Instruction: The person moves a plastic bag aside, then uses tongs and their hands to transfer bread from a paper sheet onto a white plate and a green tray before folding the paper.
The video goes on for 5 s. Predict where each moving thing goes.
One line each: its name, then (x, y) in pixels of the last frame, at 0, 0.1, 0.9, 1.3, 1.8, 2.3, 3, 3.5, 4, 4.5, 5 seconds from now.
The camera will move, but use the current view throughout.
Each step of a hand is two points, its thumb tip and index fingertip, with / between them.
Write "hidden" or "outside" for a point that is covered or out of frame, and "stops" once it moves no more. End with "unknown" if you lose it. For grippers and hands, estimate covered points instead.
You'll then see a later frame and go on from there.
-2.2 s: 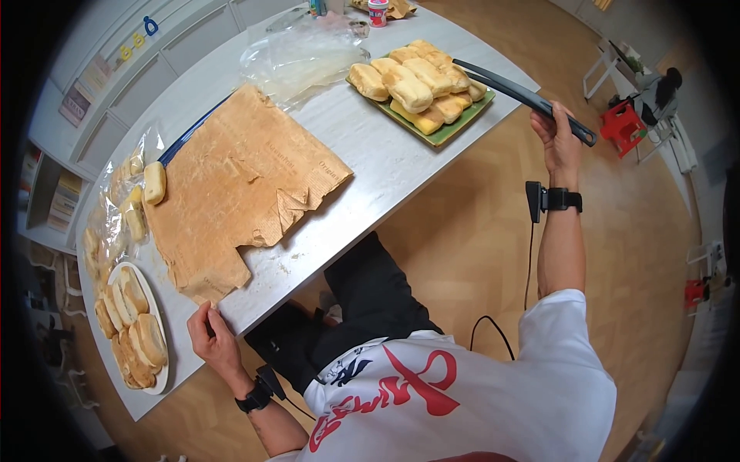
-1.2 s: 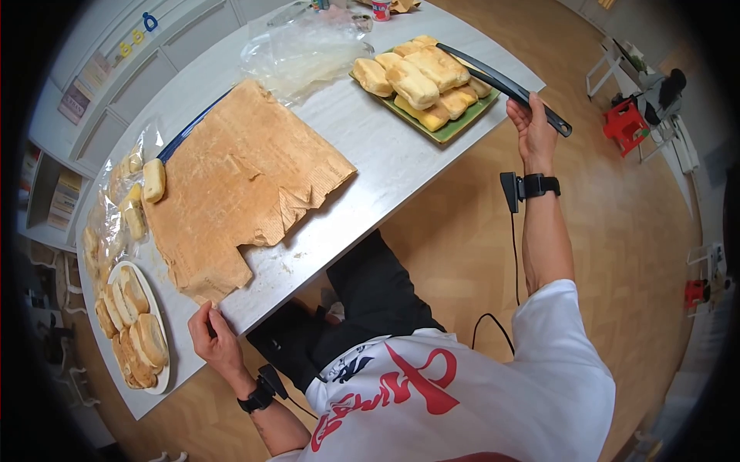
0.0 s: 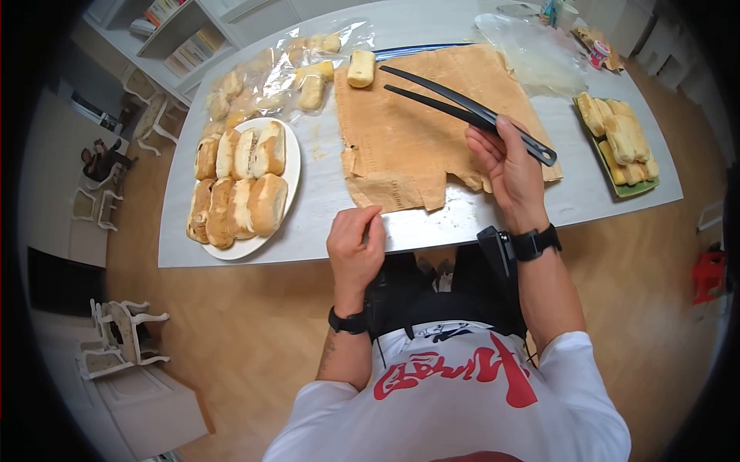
black tongs: (468, 110) (457, 109) (423, 108) (443, 102) (458, 104) (457, 104) (569, 178) (562, 174) (549, 173) (550, 169) (585, 168)
pale oblong bread roll: (361, 69) (361, 69) (361, 69) (366, 62) (379, 68) (375, 67) (483, 116) (476, 119) (472, 118) (472, 113) (514, 88)
right hand: (507, 120)/(499, 116) (489, 116)/(480, 114) (444, 110)/(430, 112) (466, 112)/(461, 104) (480, 109)/(473, 106) (483, 112)/(477, 107) (599, 207)/(590, 196) (596, 197)/(587, 188) (583, 191)/(575, 185) (585, 191)/(575, 184) (617, 203)/(607, 193)

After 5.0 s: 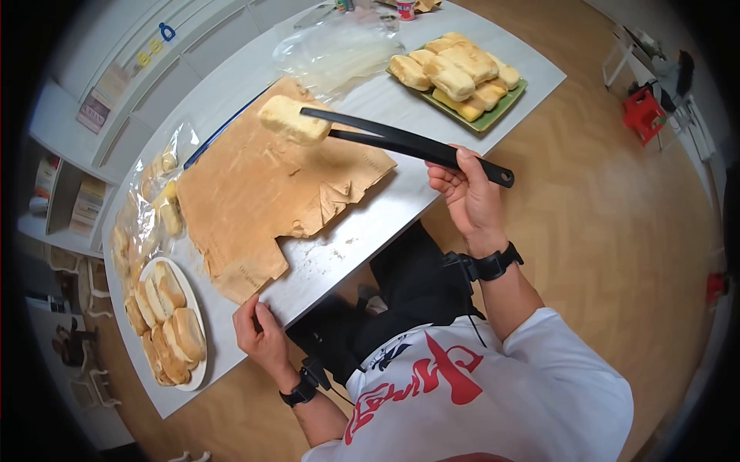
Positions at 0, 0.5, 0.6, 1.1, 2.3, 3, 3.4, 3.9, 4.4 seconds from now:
black tongs: (408, 142) (557, 94) (565, 94) (558, 91) (581, 94) (547, 72) (544, 74) (549, 78) (542, 83)
pale oblong bread roll: (295, 120) (486, 28) (500, 32) (495, 47) stops
right hand: (465, 151)/(450, 147) (580, 117)/(569, 112) (586, 113)/(577, 109) (580, 103)/(573, 102) (609, 102)/(601, 99) (559, 77)/(555, 71) (559, 80)/(556, 75) (561, 86)/(559, 78) (551, 95)/(552, 87)

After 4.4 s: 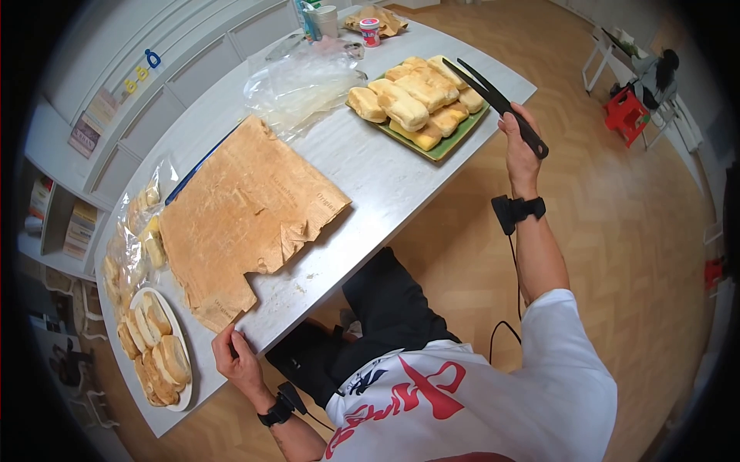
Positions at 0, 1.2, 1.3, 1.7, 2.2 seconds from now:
black tongs: (499, 103) (273, 202) (267, 206) (265, 215) (265, 215)
left hand: (233, 335)/(232, 328) (232, 337)/(228, 331) (232, 337)/(228, 330) (224, 334)/(221, 329) (224, 320)/(223, 319)
right hand: (509, 115)/(512, 106) (283, 217)/(272, 200) (279, 222)/(264, 204) (290, 255)/(266, 208) (303, 218)/(274, 206)

